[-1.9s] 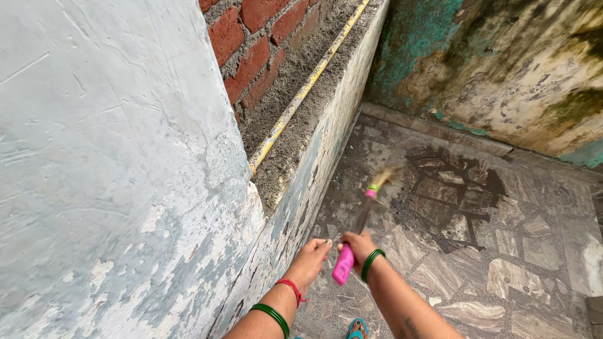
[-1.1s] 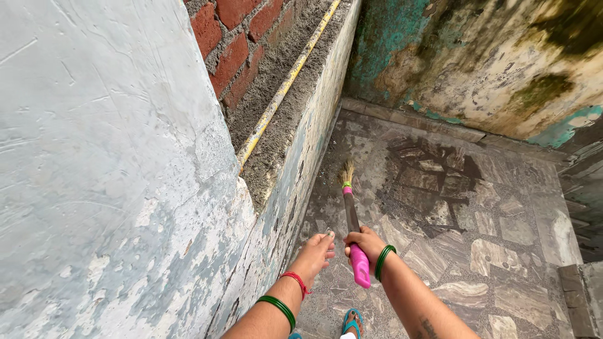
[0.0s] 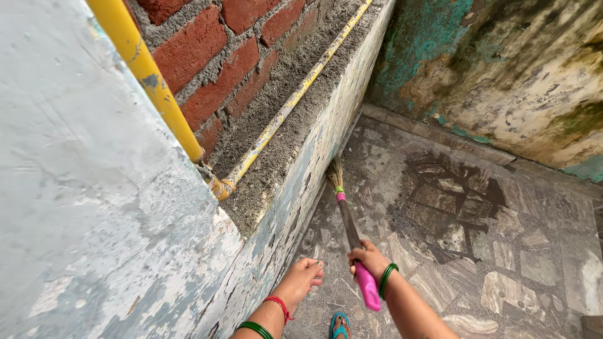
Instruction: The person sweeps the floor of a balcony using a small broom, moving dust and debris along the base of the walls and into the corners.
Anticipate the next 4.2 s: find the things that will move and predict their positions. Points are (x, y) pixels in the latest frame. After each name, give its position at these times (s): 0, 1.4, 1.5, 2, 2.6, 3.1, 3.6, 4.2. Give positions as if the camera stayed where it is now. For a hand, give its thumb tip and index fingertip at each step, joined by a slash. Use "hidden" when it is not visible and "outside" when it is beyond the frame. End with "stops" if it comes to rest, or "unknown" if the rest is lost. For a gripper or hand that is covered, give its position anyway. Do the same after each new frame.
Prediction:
grass broom with pink handle: (349, 224) (372, 202) (371, 206) (360, 255) outside outside outside outside
left hand: (321, 263)/(322, 268) (340, 240)/(340, 240) (344, 241)/(345, 235) (360, 254)/(372, 237) outside outside outside outside
right hand: (349, 252)/(351, 241) (376, 215)/(376, 221) (375, 209)/(373, 214) (373, 247)/(358, 259) outside outside outside outside

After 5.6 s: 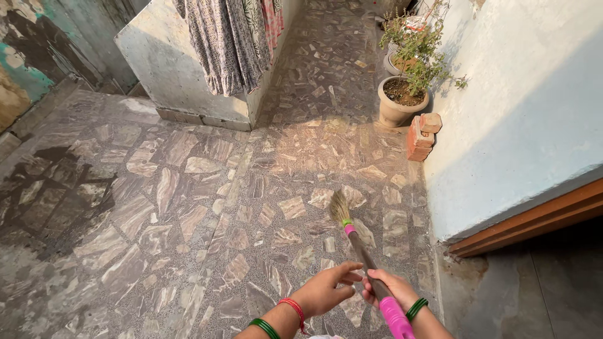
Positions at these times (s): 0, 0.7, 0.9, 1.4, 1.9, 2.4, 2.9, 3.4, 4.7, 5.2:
grass broom with pink handle: (364, 257) (334, 272) (284, 275) (287, 221) (314, 217) (258, 243) (255, 215) (272, 219) (158, 304) (169, 270)
left hand: (351, 292)/(360, 265) (306, 283)/(311, 268) (293, 280)/(294, 269) (296, 246)/(301, 235) (291, 252)/(293, 236) (251, 235)/(247, 230) (261, 229)/(258, 225) (259, 230)/(257, 231) outside (169, 328)/(168, 333)
right hand: (372, 270)/(370, 276) (331, 305)/(340, 313) (306, 308)/(312, 310) (290, 249)/(294, 254) (294, 239)/(297, 243) (273, 263)/(278, 263) (271, 234)/(272, 238) (285, 235)/(288, 235) (180, 302)/(187, 296) (195, 254)/(198, 247)

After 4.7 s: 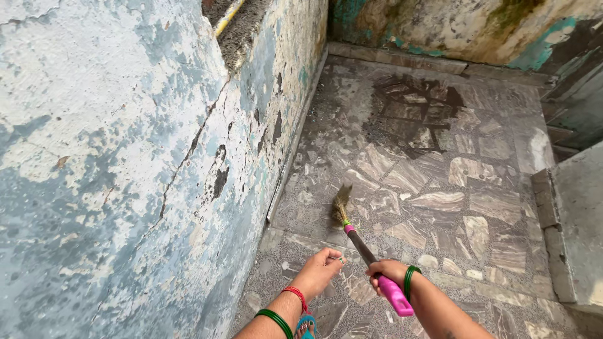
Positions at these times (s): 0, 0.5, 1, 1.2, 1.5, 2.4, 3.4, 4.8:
grass broom with pink handle: (363, 250) (388, 247) (367, 305) outside outside outside outside (364, 298)
left hand: (342, 262)/(341, 257) (353, 280)/(346, 275) outside/(362, 335) outside outside outside outside outside
right hand: (367, 272)/(371, 275) (408, 269)/(417, 273) (430, 314)/(424, 297) outside outside outside/(364, 338) outside (391, 308)/(403, 306)

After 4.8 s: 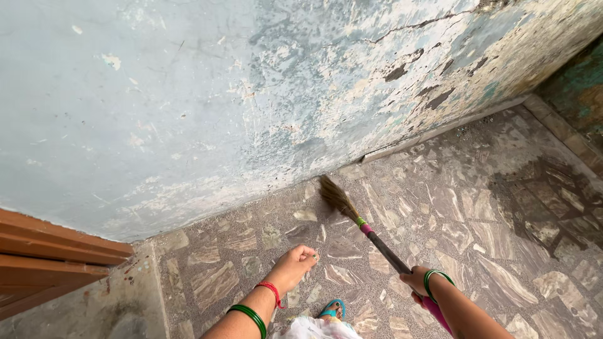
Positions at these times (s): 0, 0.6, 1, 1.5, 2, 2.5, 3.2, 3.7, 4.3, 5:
grass broom with pink handle: (386, 252) (409, 240) (387, 235) (359, 230) (363, 232) (354, 241) (361, 237) (368, 233) (400, 220) (514, 195)
left hand: (315, 260)/(315, 256) (339, 232)/(336, 232) (341, 220)/(340, 219) (315, 201)/(317, 202) (318, 201)/(318, 203) (311, 206)/(314, 208) (312, 206)/(312, 209) (324, 197)/(324, 200) (373, 199)/(373, 201) (367, 193)/(363, 195)
right hand: (399, 274)/(408, 286) (418, 267)/(426, 275) (392, 256)/(399, 272) (357, 246)/(357, 262) (355, 252)/(352, 266) (343, 235)/(344, 239) (353, 244)/(353, 248) (358, 236)/(358, 241) (400, 226)/(398, 237) (555, 195)/(548, 189)

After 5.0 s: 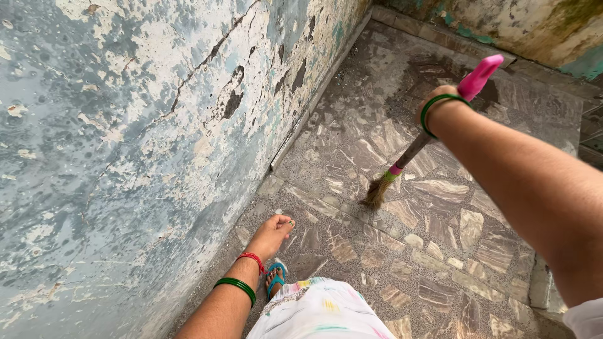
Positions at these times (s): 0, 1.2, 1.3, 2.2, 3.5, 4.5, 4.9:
grass broom with pink handle: (415, 149) (391, 188) (394, 195) (389, 202) (370, 198) (315, 182) (353, 175)
left hand: (291, 224)/(290, 224) (284, 204)/(282, 205) (284, 204)/(282, 205) (307, 208)/(305, 207) (289, 201)/(286, 202) (276, 185)/(280, 188) (267, 189)/(270, 193)
right hand: (446, 134)/(438, 128) (432, 210)/(431, 199) (439, 218)/(438, 207) (422, 229)/(424, 221) (396, 232)/(402, 224) (304, 186)/(307, 190) (342, 194)/(342, 200)

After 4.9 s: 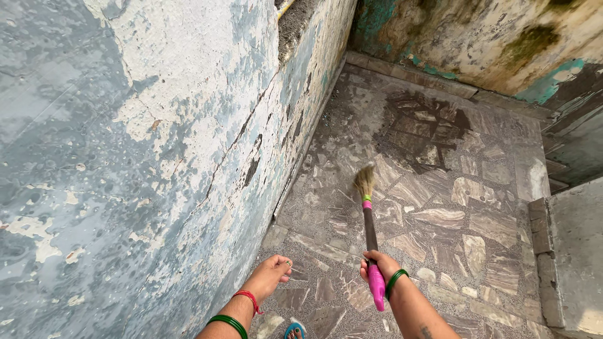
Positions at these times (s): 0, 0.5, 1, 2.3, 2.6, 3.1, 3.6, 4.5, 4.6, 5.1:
grass broom with pink handle: (370, 231) (373, 237) (379, 236) (386, 261) (384, 241) (364, 236) (445, 319) (490, 318) (467, 309) (488, 279)
left hand: (289, 263)/(291, 266) (370, 228)/(370, 229) (373, 239)/(372, 239) (337, 267)/(338, 270) (343, 276)/(343, 279) (319, 260)/(323, 269) (378, 290)/(375, 297) (409, 302)/(403, 307) stops
right hand: (363, 252)/(364, 259) (349, 231)/(344, 236) (366, 240)/(359, 243) (387, 316)/(392, 302) (379, 275)/(383, 269) (356, 272)/(360, 265) (426, 330)/(429, 333) (474, 333)/(475, 336) (458, 336)/(462, 335) (484, 309)/(485, 304)

